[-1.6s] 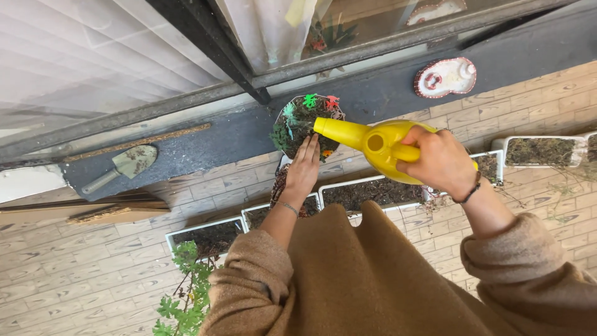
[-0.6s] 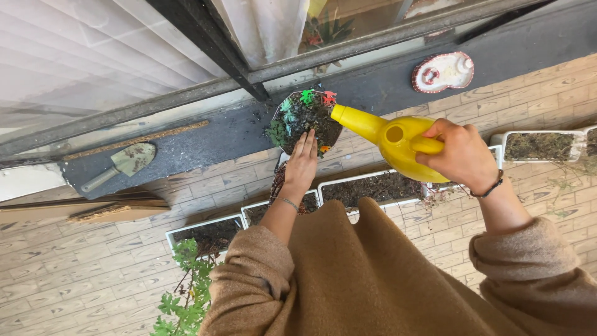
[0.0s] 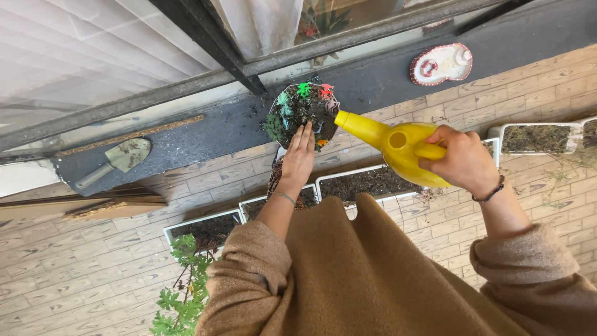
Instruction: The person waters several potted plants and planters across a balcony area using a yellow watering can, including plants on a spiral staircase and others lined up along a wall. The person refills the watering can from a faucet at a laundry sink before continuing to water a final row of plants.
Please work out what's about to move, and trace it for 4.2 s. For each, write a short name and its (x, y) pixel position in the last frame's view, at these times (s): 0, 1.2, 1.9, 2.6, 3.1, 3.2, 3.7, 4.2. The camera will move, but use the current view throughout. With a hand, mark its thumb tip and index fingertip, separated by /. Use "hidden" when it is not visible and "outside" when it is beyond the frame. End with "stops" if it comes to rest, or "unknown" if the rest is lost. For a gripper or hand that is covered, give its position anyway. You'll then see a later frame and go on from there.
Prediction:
yellow watering can: (410, 151) (392, 157) (383, 166) (379, 164) (384, 164) (384, 163) (391, 166) (407, 156)
left hand: (306, 148)/(310, 130) (319, 164)/(310, 157) (311, 166)/(304, 159) (307, 166)/(301, 154) (306, 165)/(301, 153) (306, 165)/(300, 153) (297, 171)/(294, 159) (315, 168)/(312, 153)
right hand: (421, 160)/(432, 141) (405, 168)/(413, 150) (393, 177)/(400, 161) (386, 175)/(392, 157) (391, 175)/(398, 157) (395, 174)/(402, 157) (404, 180)/(413, 161) (419, 164)/(429, 144)

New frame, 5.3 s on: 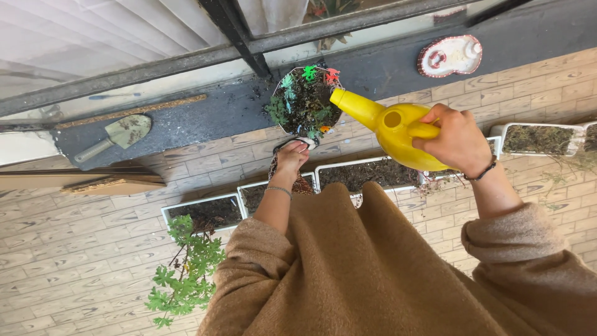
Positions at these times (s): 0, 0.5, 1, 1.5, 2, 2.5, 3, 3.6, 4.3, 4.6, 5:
yellow watering can: (407, 135) (404, 133) (405, 133) (405, 130) (405, 131) (409, 133) (418, 140) (412, 147) (419, 144) (444, 171) (516, 274)
left hand: (305, 157)/(303, 142) (305, 156)/(303, 142) (304, 157)/(303, 142) (306, 156)/(305, 142) (306, 157)/(304, 142) (307, 156)/(306, 141) (308, 156)/(306, 141) (309, 157)/(308, 142) (309, 157)/(307, 141) (333, 164)/(334, 148) (408, 198)/(414, 184)
right hand: (416, 140)/(427, 122) (414, 139)/(426, 121) (414, 138)/(427, 120) (414, 136)/(426, 118) (414, 136)/(427, 118) (419, 137)/(431, 118) (426, 144)/(438, 126) (420, 154)/(430, 135) (430, 151)/(444, 134) (461, 189)/(479, 176) (526, 307)/(542, 301)

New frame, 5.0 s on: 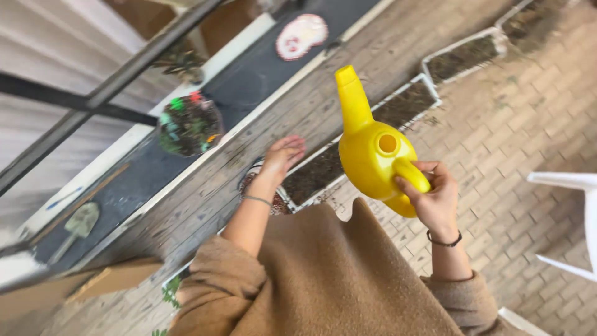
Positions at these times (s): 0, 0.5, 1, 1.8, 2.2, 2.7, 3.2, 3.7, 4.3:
yellow watering can: (377, 157) (471, 226) (411, 225) (376, 198) (359, 182) (366, 176) (395, 167) (414, 160) (391, 157)
left hand: (295, 150)/(298, 138) (291, 154)/(291, 138) (291, 221)/(290, 210) (334, 230)/(331, 227) (344, 209)/(339, 207) (349, 208)/(345, 206) (358, 202)/(354, 199) (366, 202)/(361, 199) (362, 207)/(356, 204)
right hand: (400, 180)/(412, 167) (486, 249)/(503, 248) (425, 233)/(436, 227) (379, 207)/(383, 195) (356, 190)/(358, 181) (357, 185)/(361, 176) (384, 172)/(390, 163) (403, 162)/(411, 153) (378, 167)/(382, 156)

